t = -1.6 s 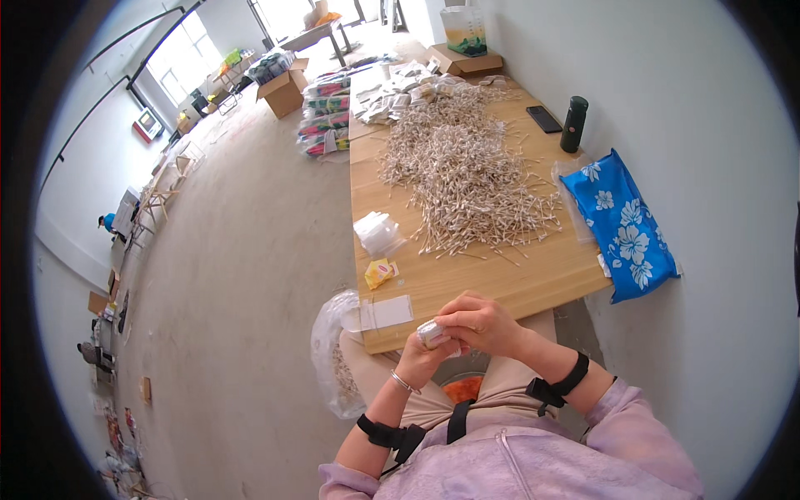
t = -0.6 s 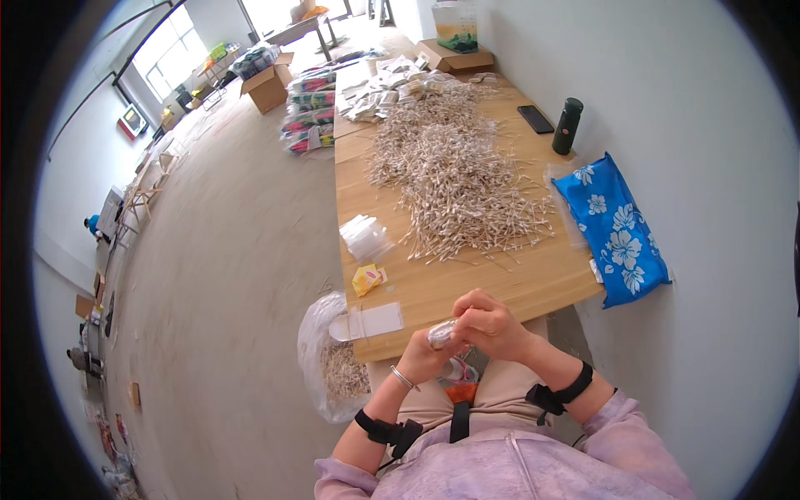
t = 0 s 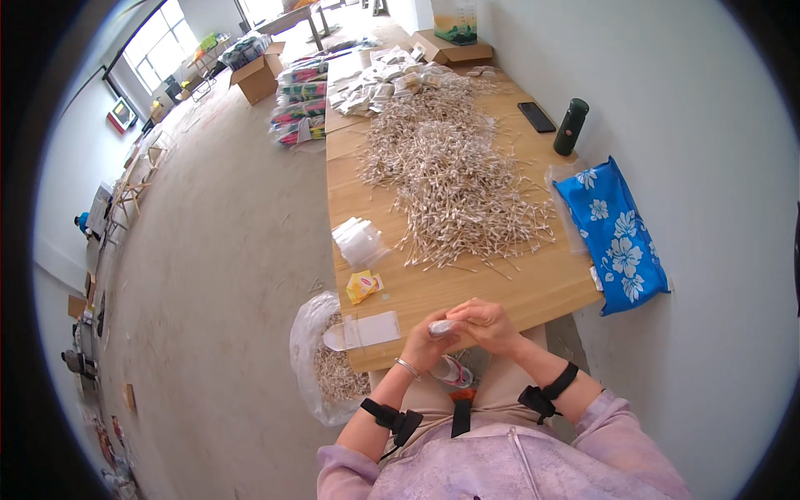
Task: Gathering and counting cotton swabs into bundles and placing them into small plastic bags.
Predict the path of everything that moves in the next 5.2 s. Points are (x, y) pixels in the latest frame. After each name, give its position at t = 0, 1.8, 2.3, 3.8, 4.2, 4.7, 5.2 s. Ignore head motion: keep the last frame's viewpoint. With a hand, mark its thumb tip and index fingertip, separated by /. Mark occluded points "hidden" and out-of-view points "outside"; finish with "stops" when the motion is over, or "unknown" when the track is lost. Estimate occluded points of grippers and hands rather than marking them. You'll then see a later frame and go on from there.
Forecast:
left hand: (458, 333)/(457, 322) (435, 327)/(432, 319) (437, 320)/(433, 318) (436, 324)/(431, 322) (436, 326)/(432, 323) stops

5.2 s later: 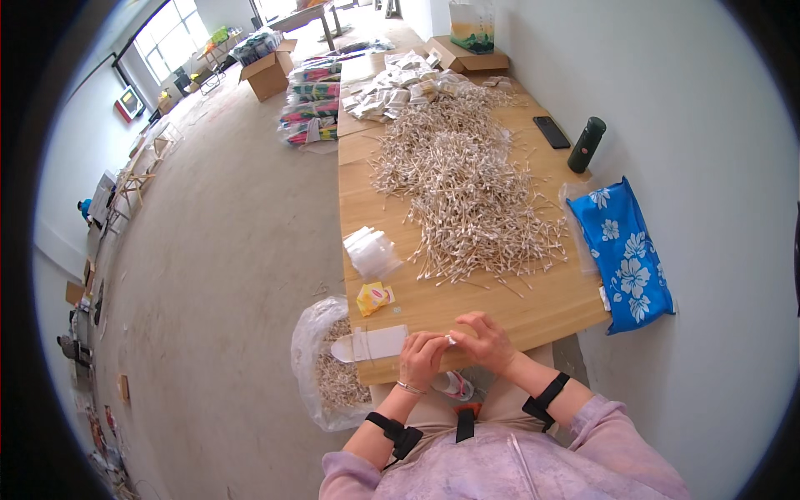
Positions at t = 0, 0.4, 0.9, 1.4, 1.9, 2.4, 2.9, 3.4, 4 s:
small plastic bag filled with cotton swabs: (450, 340) (444, 342) (447, 371) hidden hidden hidden hidden hidden hidden
empty small clear plastic bag: hidden hidden hidden hidden (381, 255) (391, 247) (370, 301) (348, 328) (345, 339)
left hand: (444, 345)/(445, 341) (441, 343)/(434, 341) (426, 352)/(423, 352) (417, 345)/(418, 344) (422, 348)/(422, 347) (420, 344)/(422, 343) (370, 321)/(374, 321) (340, 333)/(341, 334) (346, 342)/(346, 341)
right hand: (462, 342)/(455, 332) (453, 344)/(453, 338) (449, 354)/(448, 352) (430, 231)/(430, 224) (385, 258)/(394, 240) (400, 240)/(405, 243) (371, 316)/(379, 319) (356, 326)/(356, 328) (346, 334)/(353, 337)

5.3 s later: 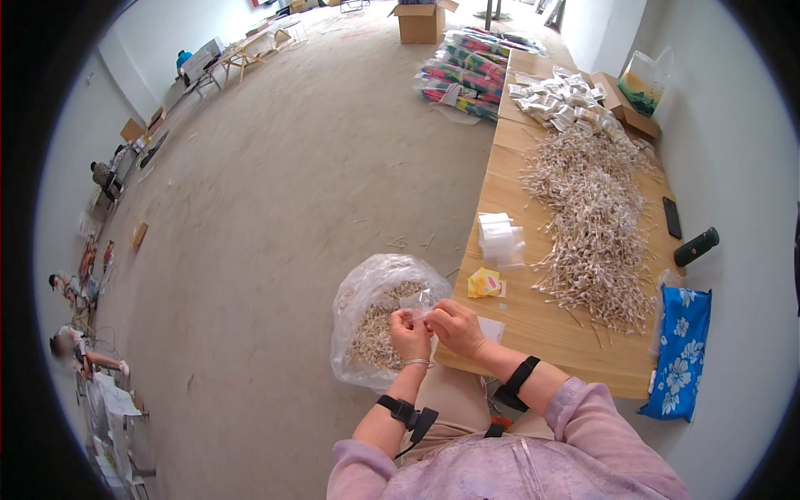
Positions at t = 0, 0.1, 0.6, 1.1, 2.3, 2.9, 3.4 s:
empty small clear plastic bag: (419, 307) (422, 306) (410, 303) (427, 318) (426, 318) (436, 318) (436, 318)
left hand: (416, 310)/(412, 311) (420, 312)/(414, 310) (406, 310)/(406, 306) (429, 323)/(424, 317) (415, 321)/(386, 306) (534, 339)/(548, 316) (532, 335)/(540, 315)
right hand: (432, 320)/(434, 319) (434, 315)/(437, 314) (428, 304)/(429, 304) (442, 306)/(440, 302) (507, 301)/(512, 289) (587, 303)/(603, 290) (547, 338)/(557, 314)

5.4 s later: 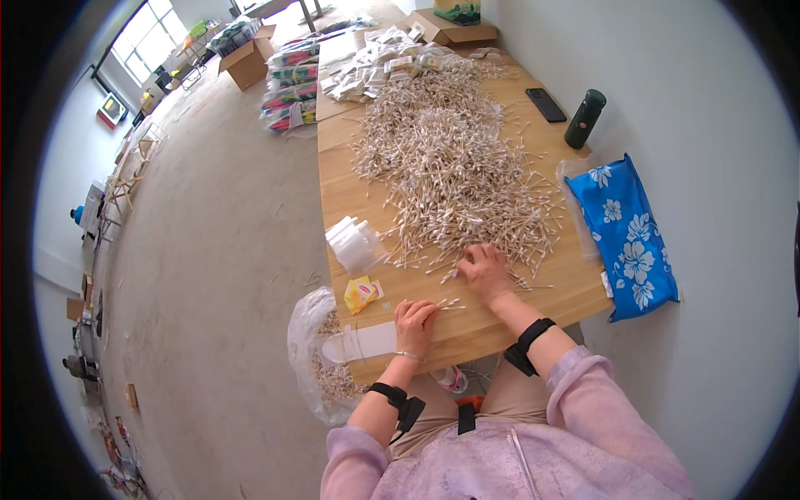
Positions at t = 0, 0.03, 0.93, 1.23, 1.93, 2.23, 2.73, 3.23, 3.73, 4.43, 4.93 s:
bundle of cotton swabs: (448, 304) (447, 304) (443, 297) (441, 303) (421, 307) (420, 310) (422, 312) (421, 307) (425, 307) (432, 306) (424, 308)
left hand: (435, 312)/(434, 309) (434, 313)/(434, 309) (432, 308)/(427, 296) (436, 311)/(429, 295) (414, 308)/(411, 289) (402, 305)/(397, 287) (406, 306)/(404, 289) (399, 314)/(395, 296) (400, 317)/(395, 298) (430, 325)/(416, 291) (407, 302)/(397, 286)
right hand: (465, 271)/(460, 266) (462, 273)/(458, 269) (463, 290)/(458, 282) (455, 301)/(451, 295) (432, 320)/(429, 290) (427, 341)/(427, 299) (427, 346)/(427, 303) (421, 335)/(429, 291) unknown

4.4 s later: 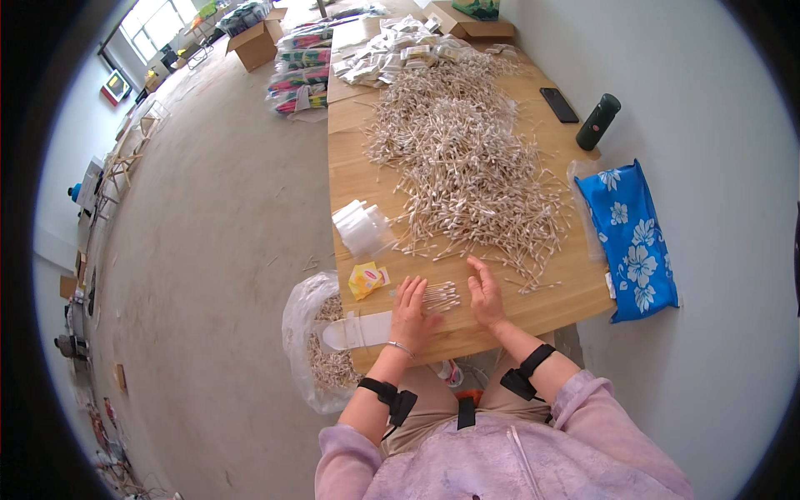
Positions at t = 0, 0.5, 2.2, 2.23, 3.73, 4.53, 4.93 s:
bundle of cotton swabs: (439, 296) (430, 298) (424, 297) (425, 297) (427, 296) (422, 303) (425, 304)
left hand: (435, 315)/(424, 280) (413, 291)/(403, 274) (395, 286)/(399, 270) (395, 286)/(399, 270) (422, 296)/(423, 290) (329, 347)/(314, 339) (393, 297)/(390, 279)
right hand: (471, 279)/(469, 260) (446, 282)/(448, 261) (442, 301)/(438, 294) (443, 300)/(439, 292) (432, 303)/(431, 309) (431, 304)/(421, 288) (439, 293)/(437, 273)

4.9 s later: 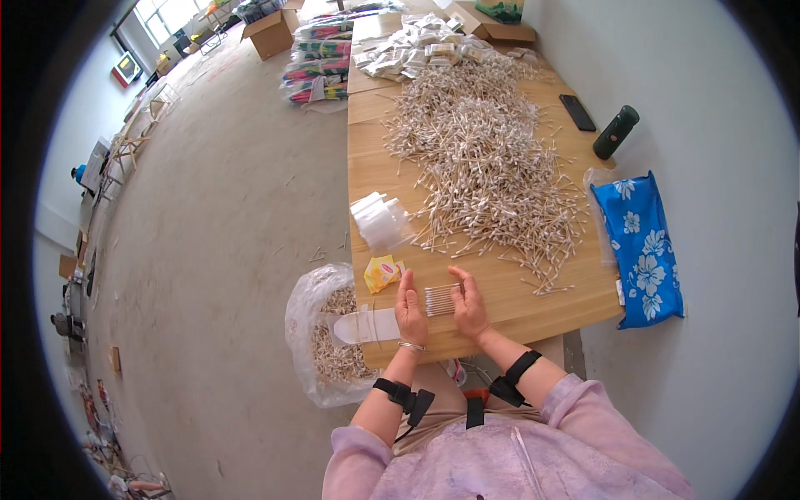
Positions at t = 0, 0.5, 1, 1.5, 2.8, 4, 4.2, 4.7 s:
left hand: (407, 292)/(404, 274) (404, 297)/(405, 278) (400, 299)/(403, 280) (399, 297)/(402, 277) (415, 297)/(415, 279) (436, 344)/(431, 321) (445, 349)/(435, 321) (446, 348)/(432, 316)
right hand: (454, 289)/(452, 270) (445, 298)/(440, 280) (457, 262)/(459, 261) (457, 290)/(454, 279) (447, 292)/(443, 274) (431, 341)/(440, 291) stops

